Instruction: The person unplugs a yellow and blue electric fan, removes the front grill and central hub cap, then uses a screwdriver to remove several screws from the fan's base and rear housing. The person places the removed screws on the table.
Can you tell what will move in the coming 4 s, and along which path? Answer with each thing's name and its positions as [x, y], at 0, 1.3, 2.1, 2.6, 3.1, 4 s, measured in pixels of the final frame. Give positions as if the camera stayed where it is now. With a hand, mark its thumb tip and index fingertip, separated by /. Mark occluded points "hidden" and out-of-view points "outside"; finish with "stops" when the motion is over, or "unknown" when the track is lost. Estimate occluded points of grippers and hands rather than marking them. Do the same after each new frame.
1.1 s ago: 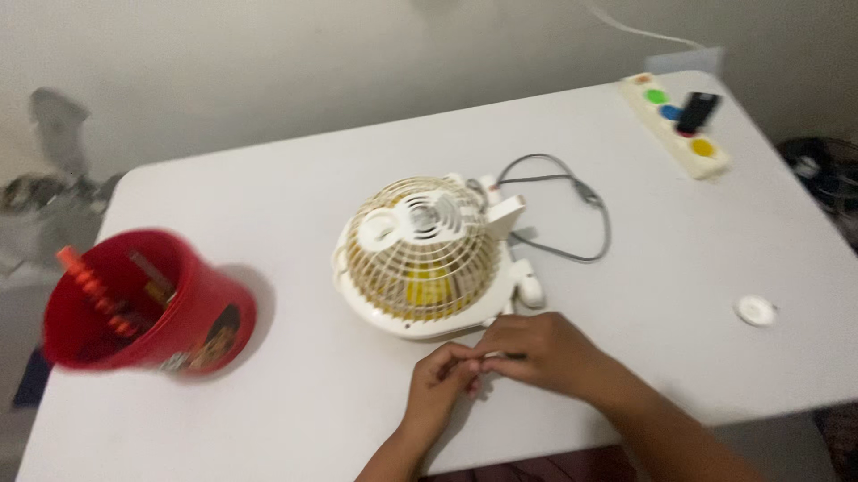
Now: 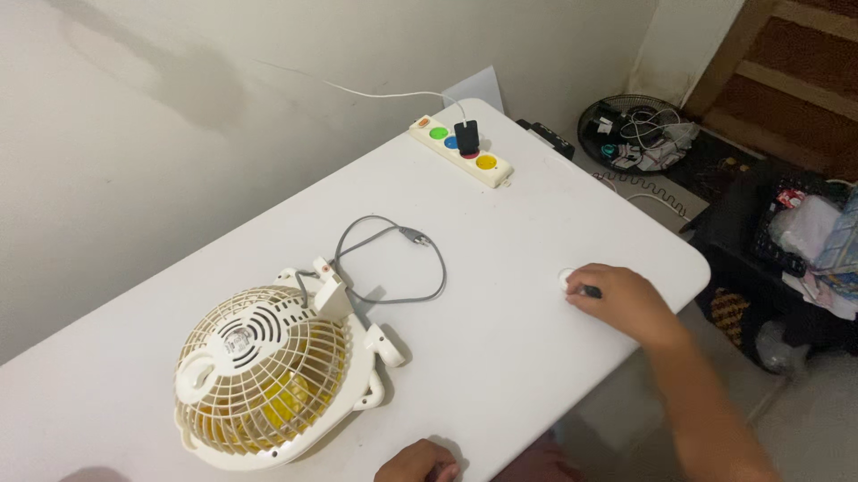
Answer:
black-handled screwdriver: [591, 292] [594, 269] [582, 279] [593, 277] [584, 307] [283, 433]
round white hub cap: [568, 278] [547, 261] [547, 261] [547, 261] [547, 261] hidden
left hand: [453, 469]/[446, 461] [463, 474]/[452, 466] [462, 475]/[449, 466] [461, 474]/[448, 467] outside/[376, 471] [259, 466]/[159, 408]
right hand: [572, 298]/[573, 292] [577, 278]/[579, 280] [563, 285]/[566, 281] [580, 285]/[572, 273] [566, 298]/[560, 281] [288, 446]/[277, 405]

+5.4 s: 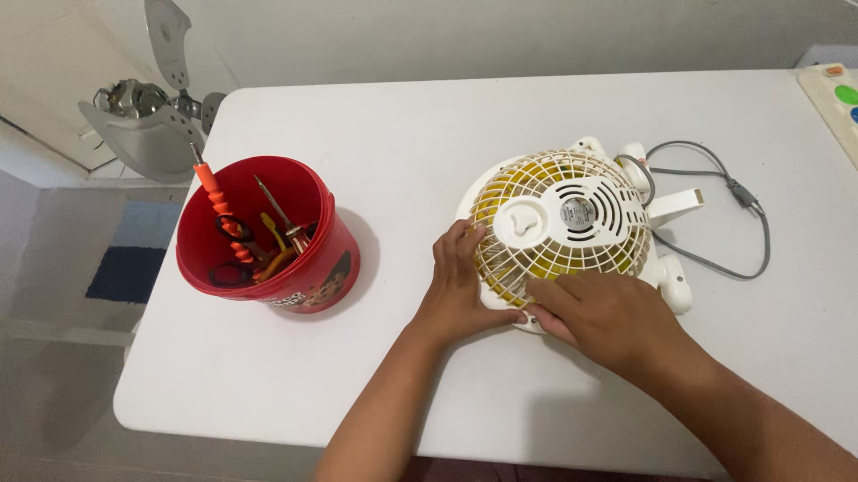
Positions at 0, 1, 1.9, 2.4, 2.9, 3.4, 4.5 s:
black-handled screwdriver: [539, 308] [554, 319] stops
left hand: [523, 325]/[482, 225] [520, 327]/[480, 229] [553, 338]/[541, 306] [518, 329]/[531, 304] [515, 321]/[528, 304] [513, 317]/[524, 298] [524, 327]/[485, 227]
right hand: [535, 318]/[535, 288] [566, 323]/[544, 316] [534, 339]/[544, 301] [560, 333]/[558, 295] [539, 345]/[553, 299] [568, 339]/[550, 313] [541, 341]/[554, 302]

